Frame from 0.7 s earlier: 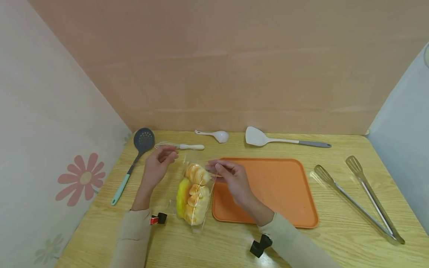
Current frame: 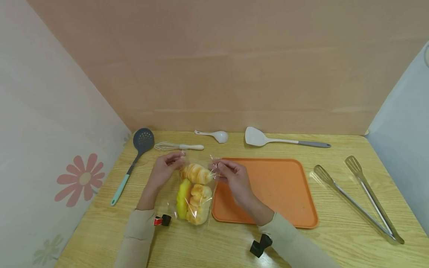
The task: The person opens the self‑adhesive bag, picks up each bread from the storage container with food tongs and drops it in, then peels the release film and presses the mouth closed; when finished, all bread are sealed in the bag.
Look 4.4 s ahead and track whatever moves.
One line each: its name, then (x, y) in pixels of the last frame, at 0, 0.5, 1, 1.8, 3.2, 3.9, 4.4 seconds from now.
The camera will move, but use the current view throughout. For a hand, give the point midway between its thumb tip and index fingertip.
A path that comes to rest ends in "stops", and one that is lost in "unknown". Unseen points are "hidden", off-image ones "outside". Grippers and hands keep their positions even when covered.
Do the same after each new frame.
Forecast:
left hand: (186, 158) (181, 160) (183, 162) (184, 161) (187, 158) (180, 163) (178, 163)

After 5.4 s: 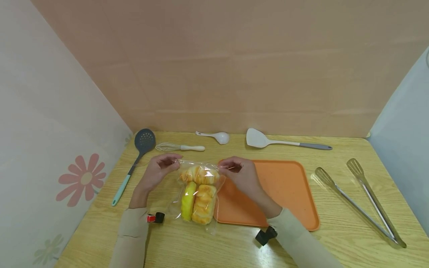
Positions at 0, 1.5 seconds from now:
left hand: (182, 164) (174, 159)

